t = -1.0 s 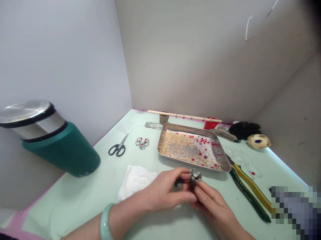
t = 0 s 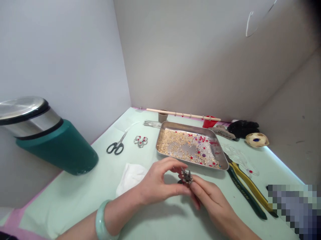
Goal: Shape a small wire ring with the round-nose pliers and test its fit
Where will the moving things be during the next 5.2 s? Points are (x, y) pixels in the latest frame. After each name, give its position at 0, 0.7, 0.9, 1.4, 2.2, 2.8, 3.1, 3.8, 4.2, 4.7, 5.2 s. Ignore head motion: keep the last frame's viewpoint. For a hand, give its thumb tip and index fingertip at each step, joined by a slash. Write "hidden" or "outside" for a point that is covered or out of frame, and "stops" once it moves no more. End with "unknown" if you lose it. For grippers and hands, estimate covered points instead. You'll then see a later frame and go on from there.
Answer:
small pliers with black and red handles: (189, 181) (190, 181) (180, 191) (185, 195) stops
small silver wire ring: (186, 175) (175, 163) (172, 162) (186, 178) (186, 178) (185, 181) (184, 182) (185, 184) (186, 185) (185, 187) (193, 181)
left hand: (191, 194)/(189, 171) (179, 173)/(179, 158) (178, 170)/(178, 154) (188, 183)/(186, 175) (185, 172)/(184, 176) (181, 186)/(204, 184) outside/(222, 236) (175, 208)/(210, 218) (159, 165)/(201, 168) (156, 159)/(195, 160) (155, 156)/(193, 158)
right hand: (190, 182)/(185, 194) (192, 188)/(183, 177) (186, 196)/(182, 192) (189, 180)/(188, 185) (186, 184)/(188, 176) (184, 184)/(184, 181) (185, 193)/(184, 178) (188, 192)/(184, 184) (185, 189)/(182, 180) (185, 193)/(182, 183) (191, 183)/(189, 179)

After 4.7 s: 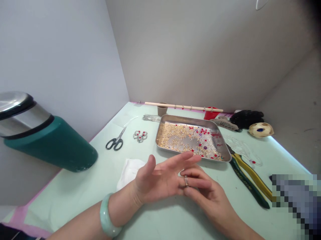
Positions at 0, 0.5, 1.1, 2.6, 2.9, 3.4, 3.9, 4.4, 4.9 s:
small pliers with black and red handles: (186, 189) (186, 189) (186, 189) (186, 189) (186, 189) (186, 189) (186, 189) (182, 188) (191, 166)
small silver wire ring: (186, 181) (194, 174) (187, 173) (183, 180) (187, 180) (195, 168) (185, 173) (178, 160) (173, 154)
left hand: (154, 154)/(196, 153) (153, 151)/(195, 151) (154, 146)/(188, 146) (159, 148)/(196, 153) (162, 151)/(197, 154) (179, 164)/(192, 159) (186, 170)/(183, 171) (175, 157)/(179, 160) (172, 154)/(173, 155)
right hand: (186, 186)/(183, 177) (193, 176)/(190, 173) (189, 180)/(185, 166) (180, 186)/(178, 187) (185, 183)/(180, 180) (197, 169)/(192, 168) (190, 174)/(187, 186) (194, 199)/(184, 181) (196, 170)/(194, 179)

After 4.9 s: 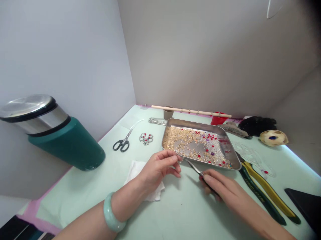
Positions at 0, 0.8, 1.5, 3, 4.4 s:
small silver wire ring: (180, 159) (181, 170) (182, 173) (183, 166) (178, 165)
left hand: (179, 158)/(180, 159) (181, 162)/(179, 169) (182, 167)/(181, 176) (187, 171)/(182, 171) (183, 168)/(180, 167)
right hand: (204, 176)/(200, 185) (202, 184)/(196, 172) (202, 186)/(197, 176) (201, 182)/(194, 179) (198, 185)/(196, 181)

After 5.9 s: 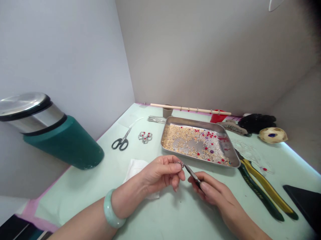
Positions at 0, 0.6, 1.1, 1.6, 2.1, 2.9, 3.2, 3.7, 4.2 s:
left hand: (182, 168)/(181, 167) (182, 166)/(180, 167) (182, 164)/(178, 164) (182, 164)/(182, 165) (180, 169)/(182, 170) (181, 171)/(183, 171) (183, 166)/(180, 165) (180, 166)/(180, 166) (184, 160)/(182, 163)
right hand: (198, 181)/(189, 184) (199, 181)/(192, 184) (198, 181)/(195, 181) (198, 178)/(190, 181) (198, 183)/(189, 185) (200, 185)/(192, 186) (200, 181)/(195, 181) (198, 179)/(196, 182) (199, 178)/(196, 178)

